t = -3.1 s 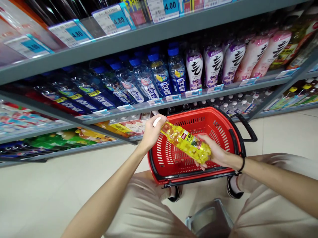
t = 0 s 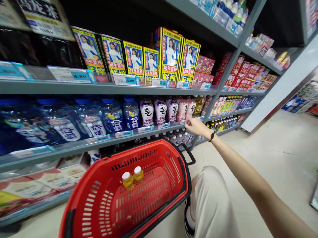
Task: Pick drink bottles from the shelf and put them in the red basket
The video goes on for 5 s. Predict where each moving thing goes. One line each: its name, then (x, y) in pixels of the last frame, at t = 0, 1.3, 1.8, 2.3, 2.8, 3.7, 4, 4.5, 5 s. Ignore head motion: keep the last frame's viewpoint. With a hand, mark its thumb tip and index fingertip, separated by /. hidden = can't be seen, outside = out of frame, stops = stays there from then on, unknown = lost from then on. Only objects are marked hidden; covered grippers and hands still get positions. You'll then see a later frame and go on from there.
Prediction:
pink and white bottle with black cap: (190, 109) (191, 108) (197, 108) (161, 154) (142, 186) (130, 183) (130, 182) (126, 175) (123, 176)
right hand: (187, 125)/(186, 126) (187, 112)/(190, 109) (192, 112)/(197, 110) (157, 162)/(160, 149) (142, 197)/(143, 177) (139, 216)/(142, 197) (141, 216)/(144, 185) (141, 201)/(147, 180) (148, 184)/(146, 192)

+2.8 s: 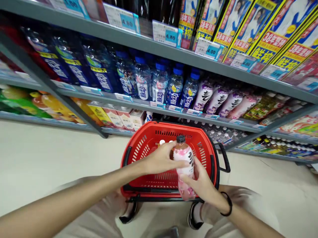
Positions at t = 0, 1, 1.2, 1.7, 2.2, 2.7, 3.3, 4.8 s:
pink and white bottle with black cap: (184, 167) (174, 157) (173, 155) (173, 149) (172, 149) (173, 150) (174, 151) (171, 153)
left hand: (188, 165)/(182, 154) (176, 153)/(177, 142) (175, 149)/(176, 138) (171, 130)/(172, 133) (167, 127)/(166, 136) (167, 126)/(159, 139) (166, 125)/(157, 140) (167, 128)/(162, 137)
right hand: (179, 175)/(182, 157) (171, 188)/(175, 172) (172, 188)/(179, 163) (178, 178)/(185, 161) (190, 169)/(183, 173) (194, 157)/(178, 167) (181, 172)/(183, 163) (191, 159)/(181, 172)

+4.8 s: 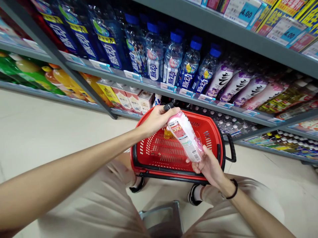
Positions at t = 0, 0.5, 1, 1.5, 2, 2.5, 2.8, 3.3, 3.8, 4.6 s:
left hand: (180, 110)/(173, 119) (182, 114)/(169, 122) (176, 118)/(175, 122) (178, 112)/(169, 122) (179, 111)/(169, 119) (178, 109)/(168, 118) (178, 109)/(170, 119) (178, 108)/(169, 118) (176, 108)/(172, 115) (181, 122)/(170, 129)
right hand: (203, 145)/(191, 156) (203, 143)/(190, 157) (202, 144)/(188, 151) (200, 145)/(188, 153) (203, 144)/(188, 152) (204, 144)/(189, 157) (204, 145)/(189, 157) (201, 148)/(189, 156) (201, 147)/(191, 146) (194, 155)/(198, 145)

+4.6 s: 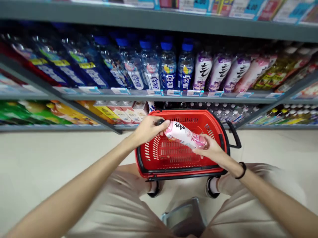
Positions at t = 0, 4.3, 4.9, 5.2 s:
pink and white bottle with black cap: (253, 73) (251, 97) (184, 130) (181, 128)
left hand: (171, 122)/(163, 132) (161, 110)/(156, 112) (189, 131)/(186, 121) (182, 129)/(180, 117)
right hand: (192, 151)/(196, 140) (236, 104)/(241, 97) (182, 143)/(185, 126) (184, 151)/(182, 145)

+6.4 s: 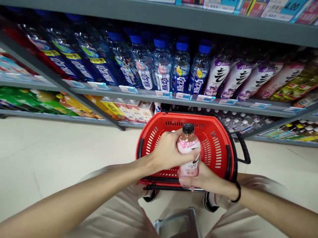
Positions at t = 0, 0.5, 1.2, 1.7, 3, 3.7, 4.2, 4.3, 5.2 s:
pink and white bottle with black cap: (189, 155) (188, 159) (185, 154) (186, 153) (188, 162) (184, 156) stops
left hand: (198, 150)/(189, 144) (193, 142)/(191, 137) (191, 149)/(194, 139) (196, 148)/(194, 139) (204, 153)/(200, 146) (179, 116)/(200, 131) (180, 117)/(199, 133) (181, 119)/(199, 133) (184, 132)/(199, 134)
right hand: (180, 184)/(184, 181) (188, 193)/(184, 191) (179, 187)/(181, 171) (180, 180)/(184, 165) (180, 197)/(180, 181) (180, 184)/(185, 164) (179, 182)/(185, 160) stops

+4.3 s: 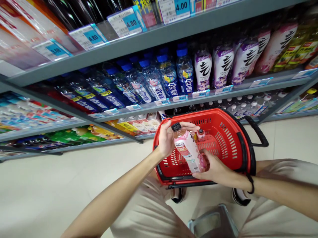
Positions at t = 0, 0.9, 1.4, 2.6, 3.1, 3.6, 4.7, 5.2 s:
pink and white bottle with black cap: (189, 150) (190, 150) (190, 151) (190, 151) (190, 151) (190, 151) (190, 136) (189, 132)
left hand: (173, 119)/(195, 127) (180, 130)/(196, 128) (178, 129)/(195, 131) (178, 130)/(195, 130) (179, 132)/(195, 131) (180, 132)/(195, 131) (171, 117)/(180, 114) (172, 115)/(179, 113)
right hand: (192, 176)/(195, 155) (192, 178)/(195, 156) (192, 178)/(194, 157) (192, 178)/(193, 158) (192, 179)/(194, 158) (192, 179)/(195, 159) (206, 143)/(202, 150) (202, 142)/(202, 141)

